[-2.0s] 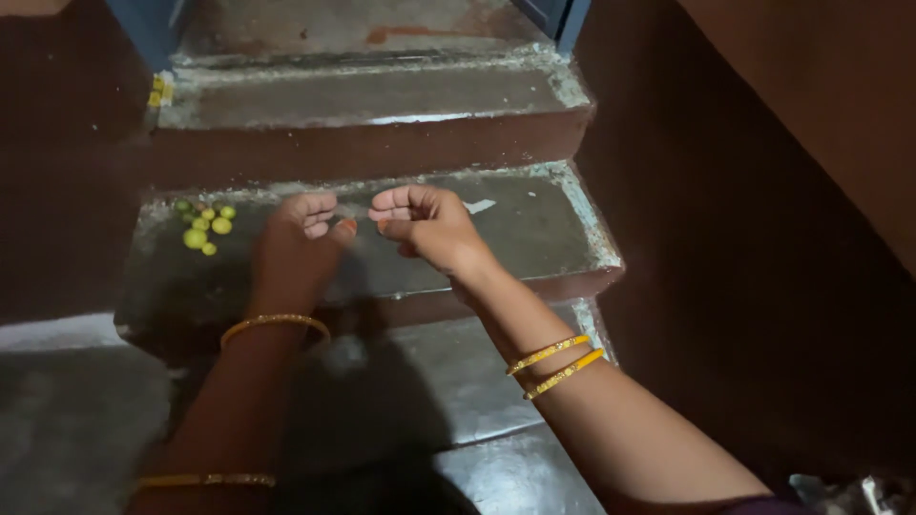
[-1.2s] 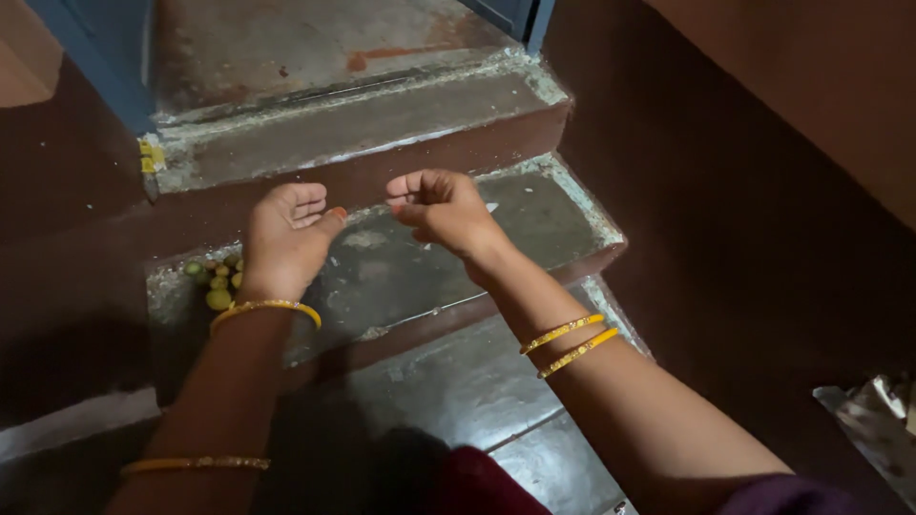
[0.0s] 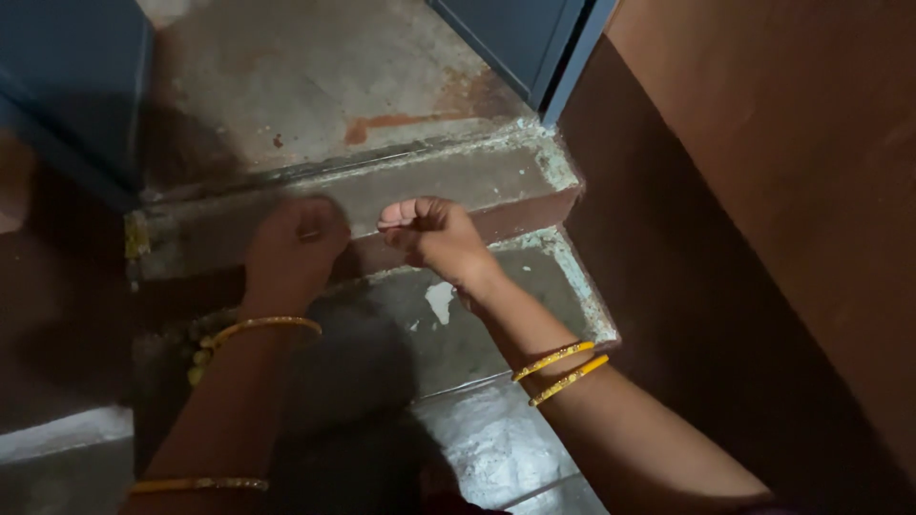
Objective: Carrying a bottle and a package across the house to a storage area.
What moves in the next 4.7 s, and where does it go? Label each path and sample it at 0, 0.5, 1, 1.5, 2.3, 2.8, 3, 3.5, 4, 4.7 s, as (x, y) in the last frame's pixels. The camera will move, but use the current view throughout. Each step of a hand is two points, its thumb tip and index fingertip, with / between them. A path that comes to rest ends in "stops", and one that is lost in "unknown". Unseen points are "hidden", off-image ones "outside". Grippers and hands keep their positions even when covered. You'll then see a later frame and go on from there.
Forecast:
left hand: (342, 225)/(331, 214) (321, 170)/(308, 154) (296, 99)/(284, 86) (310, 61)/(297, 61) outside outside outside outside outside outside
right hand: (392, 235)/(386, 220) (370, 177)/(366, 164) (339, 103)/(338, 91) (347, 49)/(348, 39) outside outside outside outside outside outside

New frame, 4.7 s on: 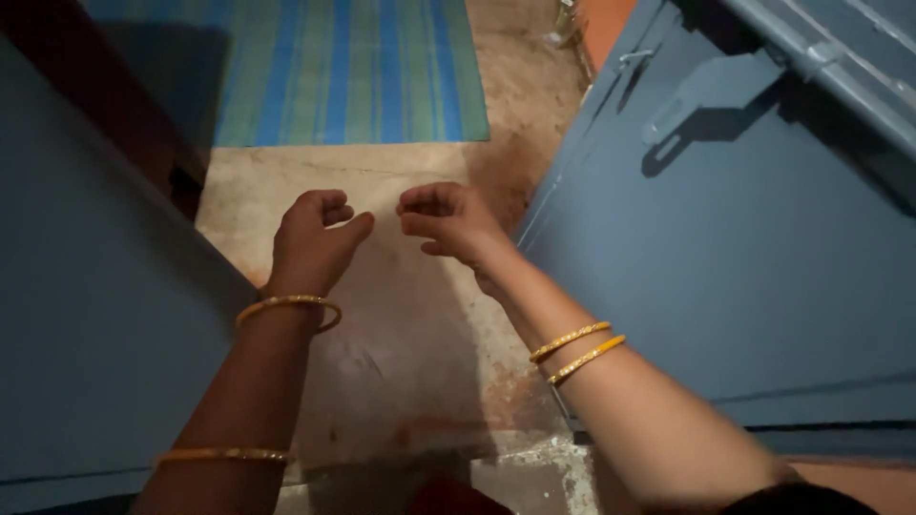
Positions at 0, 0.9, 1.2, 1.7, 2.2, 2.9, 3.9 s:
left hand: (370, 219)/(340, 199) (246, 105)/(227, 93) (267, 74)/(253, 65) (324, 12)/(307, 5) outside outside outside
right hand: (404, 219)/(405, 205) (266, 100)/(280, 95) (284, 70)/(301, 68) outside/(358, 2) outside outside outside

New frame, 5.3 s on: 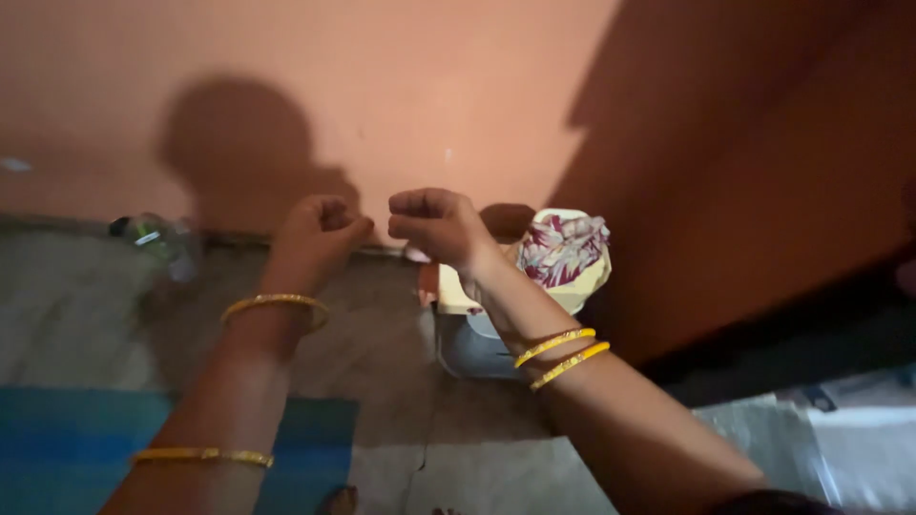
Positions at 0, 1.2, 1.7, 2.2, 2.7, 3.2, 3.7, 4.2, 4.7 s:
left hand: (369, 222)/(352, 208) (440, 233)/(434, 214) (402, 270)/(402, 240) (275, 348)/(294, 294) (46, 309)/(98, 247) outside outside outside outside
right hand: (392, 225)/(391, 209) (456, 238)/(466, 226) (420, 292)/(433, 275) (256, 380)/(285, 349) outside/(48, 317) outside outside outside outside

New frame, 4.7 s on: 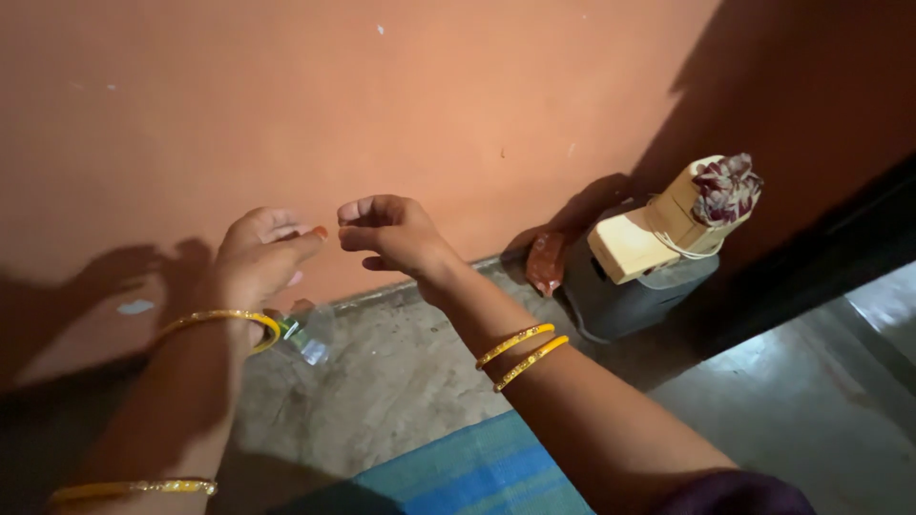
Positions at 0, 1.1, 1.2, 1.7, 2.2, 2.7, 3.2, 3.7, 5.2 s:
left hand: (322, 232)/(303, 220) (226, 207)/(231, 193) (221, 203)/(224, 190) (246, 190)/(246, 182) (231, 165)/(239, 156) (246, 174)/(265, 164) (267, 181)/(280, 170) (252, 212)/(262, 201) (276, 324)/(282, 288)
right hand: (343, 234)/(344, 222) (223, 221)/(240, 211) (220, 218)/(237, 208) (247, 193)/(259, 186) (232, 173)/(247, 170) (230, 175)/(251, 173) (251, 180)/(270, 180) (241, 213)/(257, 210) (266, 325)/(289, 295)

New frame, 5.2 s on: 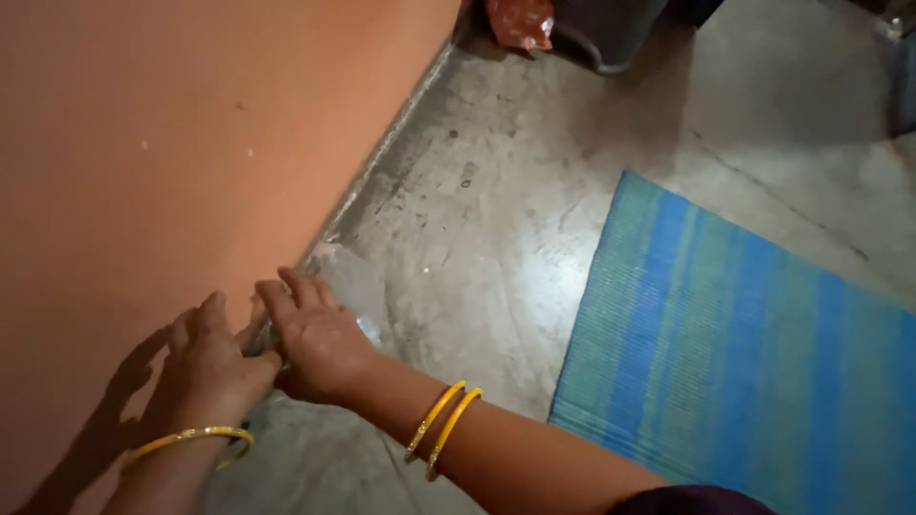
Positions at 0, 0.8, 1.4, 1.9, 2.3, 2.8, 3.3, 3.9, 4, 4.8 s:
clear plastic bag with green box and bottle: (318, 312) (318, 326) (333, 267) outside hidden hidden hidden hidden hidden hidden
left hand: (280, 357)/(213, 295) (305, 361)/(284, 313) (329, 320)/(302, 265) outside unknown
right hand: (275, 373)/(261, 286) (309, 364)/(288, 321) (312, 321)/(308, 266) outside unknown

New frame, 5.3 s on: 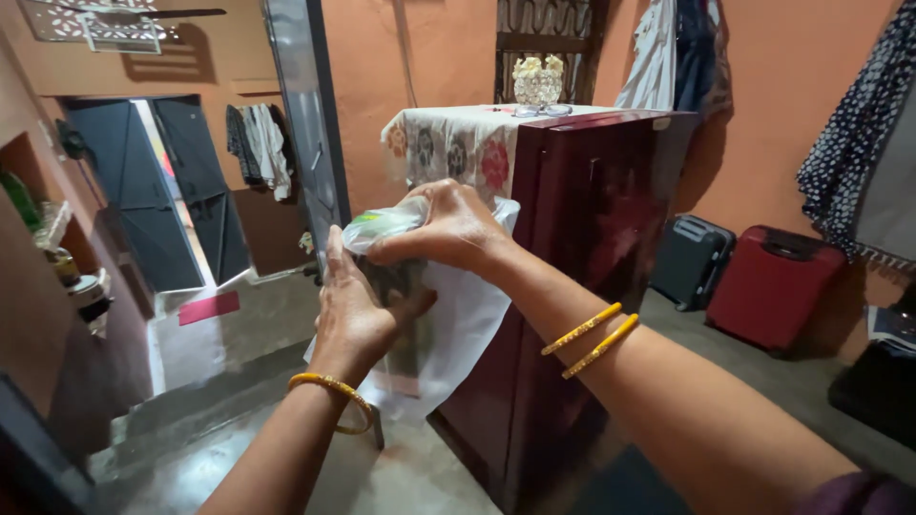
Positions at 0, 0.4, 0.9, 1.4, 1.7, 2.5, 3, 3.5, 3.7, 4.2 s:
clear plastic bag with green box and bottle: (412, 308) (386, 243) (400, 184) (435, 117) (439, 91) (459, 73) (459, 68) (457, 67) (464, 64) (484, 67)
left hand: (433, 302)/(321, 226) (410, 233)/(325, 175) (420, 180)/(362, 133) (453, 141)/(405, 113) (454, 134)/(395, 98) (468, 108)/(440, 97) (467, 100)/(442, 93) (469, 98)/(443, 95) (474, 93)/(449, 87) (485, 110)/(472, 99)
right hand: (380, 254)/(399, 224) (364, 194)/(383, 176) (380, 142)/(385, 125) (419, 75)/(429, 75) (429, 48)/(429, 39) (446, 32)/(460, 27) (445, 22)/(453, 16) (448, 74)/(484, 44) (457, 67)/(491, 42) (477, 66)/(509, 43)

